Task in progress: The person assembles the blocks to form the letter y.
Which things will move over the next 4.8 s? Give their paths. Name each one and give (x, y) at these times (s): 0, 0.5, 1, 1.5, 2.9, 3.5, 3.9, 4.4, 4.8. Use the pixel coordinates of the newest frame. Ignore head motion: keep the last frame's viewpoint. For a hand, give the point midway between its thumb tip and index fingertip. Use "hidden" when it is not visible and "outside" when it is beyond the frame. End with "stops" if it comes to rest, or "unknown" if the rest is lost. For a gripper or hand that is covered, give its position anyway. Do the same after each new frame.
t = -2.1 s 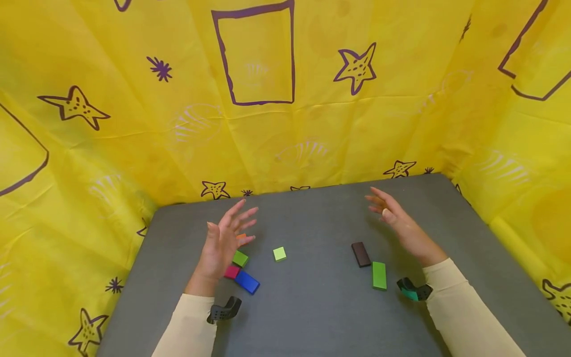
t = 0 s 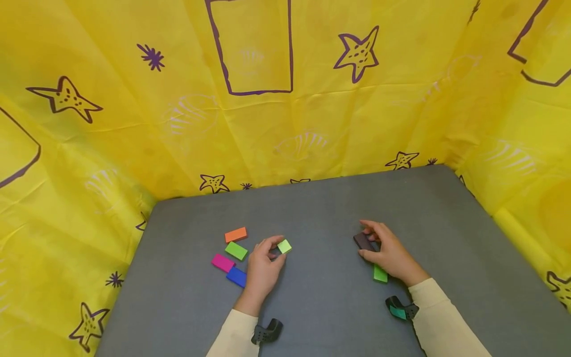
small light green square block: (284, 247) (283, 247) (283, 245) (291, 239) (297, 235) (301, 238) stops
dark brown rectangular block: (363, 243) (370, 237) (368, 233) (348, 225) (313, 226) (311, 227) stops
left hand: (281, 248) (282, 248) (281, 246) (289, 240) (291, 239) (297, 242) stops
right hand: (358, 239) (365, 237) (361, 234) (340, 227) (313, 223) (310, 225) (308, 226) stops

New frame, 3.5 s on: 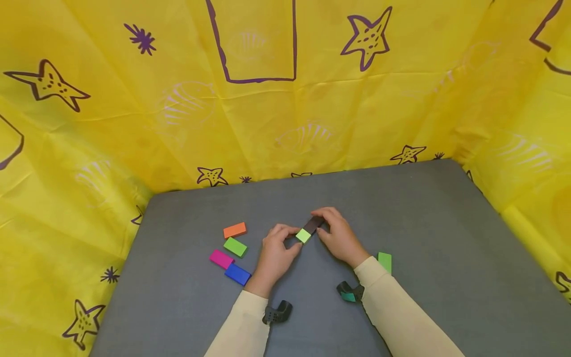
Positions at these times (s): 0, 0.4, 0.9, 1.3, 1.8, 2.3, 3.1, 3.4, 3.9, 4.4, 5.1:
left hand: (299, 239) (300, 240) (301, 241) (301, 241) (307, 247) (315, 255) stops
right hand: (312, 222) (310, 223) (308, 228) (308, 226) (323, 212) (358, 207) (405, 218) (400, 236) (382, 259) (379, 263) (381, 256)

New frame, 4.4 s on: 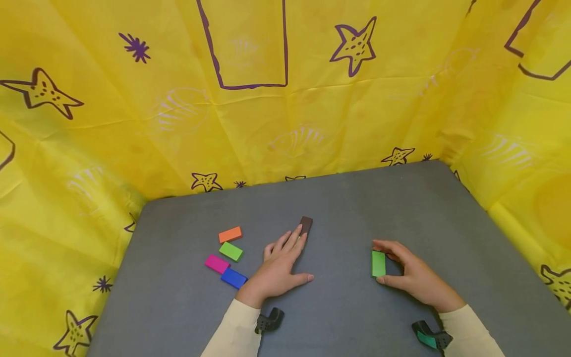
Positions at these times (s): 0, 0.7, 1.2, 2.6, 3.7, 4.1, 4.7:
green rectangular block: (378, 263) (380, 257) (381, 245) (342, 213) (312, 205) (312, 208) hidden
right hand: (373, 261) (374, 255) (377, 244) (337, 214) (308, 205) (312, 204) unknown

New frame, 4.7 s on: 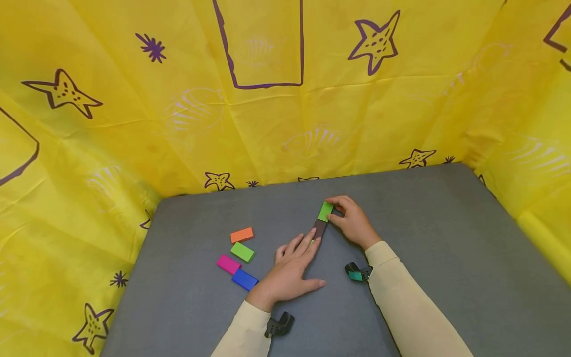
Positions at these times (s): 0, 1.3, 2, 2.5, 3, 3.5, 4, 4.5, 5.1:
left hand: (320, 261) (306, 241) (276, 225) (259, 218) (221, 212) (203, 215) (229, 232) (231, 233) (233, 238)

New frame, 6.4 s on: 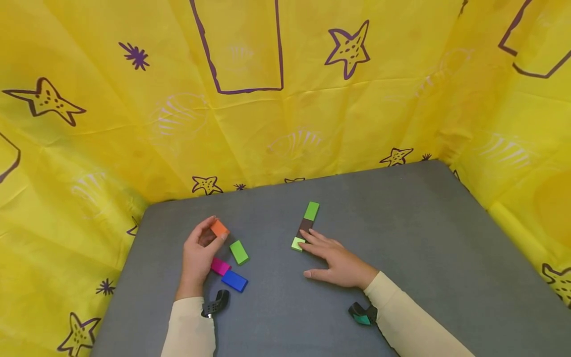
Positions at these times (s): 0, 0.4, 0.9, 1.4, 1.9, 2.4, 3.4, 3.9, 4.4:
orange rectangular block: (219, 229) (226, 226) (237, 225) (252, 224) (271, 221) (284, 224) (288, 228) stops
left hand: (215, 227) (222, 225) (234, 224) (250, 224) (268, 221) (281, 224) (283, 229) (284, 230) (276, 216)

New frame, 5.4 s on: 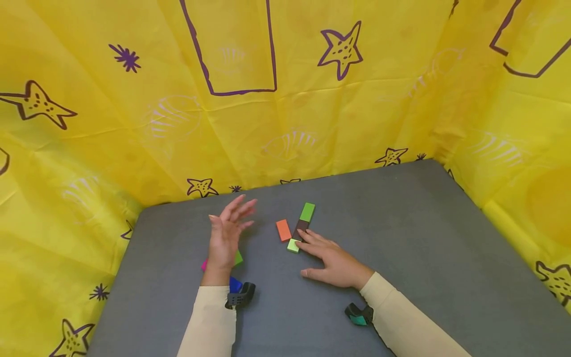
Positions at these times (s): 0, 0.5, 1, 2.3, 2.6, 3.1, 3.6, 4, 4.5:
green rectangular block: (238, 258) (238, 258) (238, 258) (232, 252) (231, 245) (221, 236) (229, 230) (252, 217) (269, 204)
left hand: (225, 205) (198, 208) (187, 218) (235, 246) (231, 239) (219, 233) (228, 227) (250, 217) (265, 203)

